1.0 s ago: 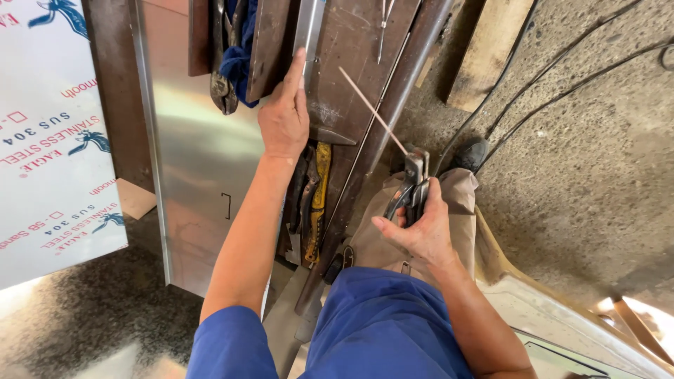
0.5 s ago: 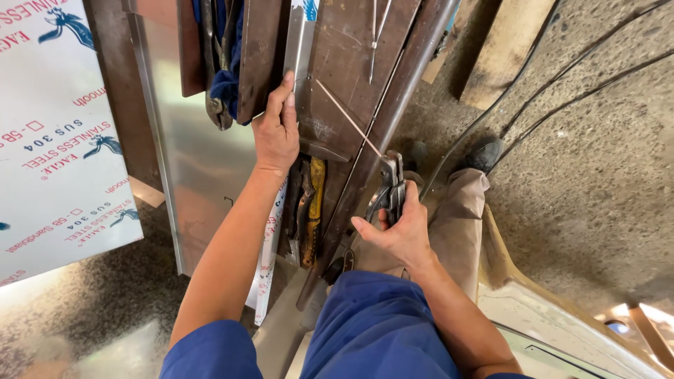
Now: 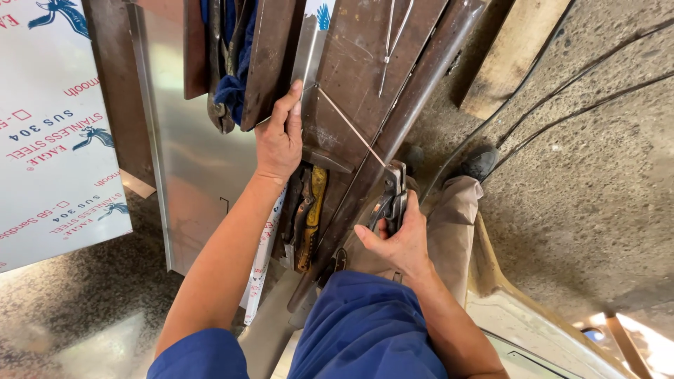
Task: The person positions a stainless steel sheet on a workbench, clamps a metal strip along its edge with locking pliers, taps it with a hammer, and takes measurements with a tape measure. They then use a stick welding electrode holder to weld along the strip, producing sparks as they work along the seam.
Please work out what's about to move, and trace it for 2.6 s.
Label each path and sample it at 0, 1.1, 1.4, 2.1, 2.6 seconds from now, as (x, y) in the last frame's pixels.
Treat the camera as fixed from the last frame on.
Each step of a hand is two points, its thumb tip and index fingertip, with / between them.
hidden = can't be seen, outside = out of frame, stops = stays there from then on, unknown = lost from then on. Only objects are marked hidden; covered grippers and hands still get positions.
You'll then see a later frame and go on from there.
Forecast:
black welding electrode holder with rod: (393, 198) (393, 191) (393, 190) (544, 156) (529, 147)
right hand: (359, 228)/(387, 208) (359, 221)/(384, 201) (359, 220)/(385, 200) (464, 177)/(526, 175) (456, 171)/(519, 173)

